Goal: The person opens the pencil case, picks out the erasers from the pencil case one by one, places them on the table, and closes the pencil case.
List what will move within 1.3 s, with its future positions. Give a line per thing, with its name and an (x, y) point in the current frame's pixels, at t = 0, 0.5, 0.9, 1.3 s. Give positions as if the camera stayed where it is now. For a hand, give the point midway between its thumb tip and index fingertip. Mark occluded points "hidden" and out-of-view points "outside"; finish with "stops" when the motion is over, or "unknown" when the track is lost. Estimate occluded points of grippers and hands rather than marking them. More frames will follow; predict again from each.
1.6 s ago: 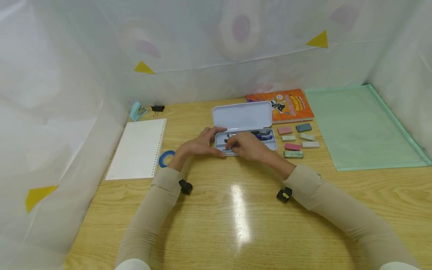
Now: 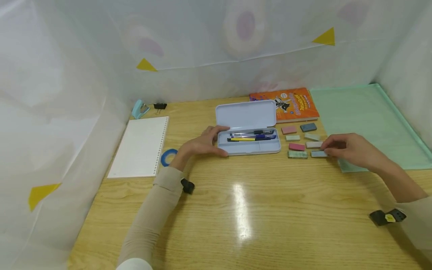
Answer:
left hand: (231, 141) (230, 141) (230, 141) (219, 143)
right hand: (326, 150) (321, 143) (298, 123) (278, 103)

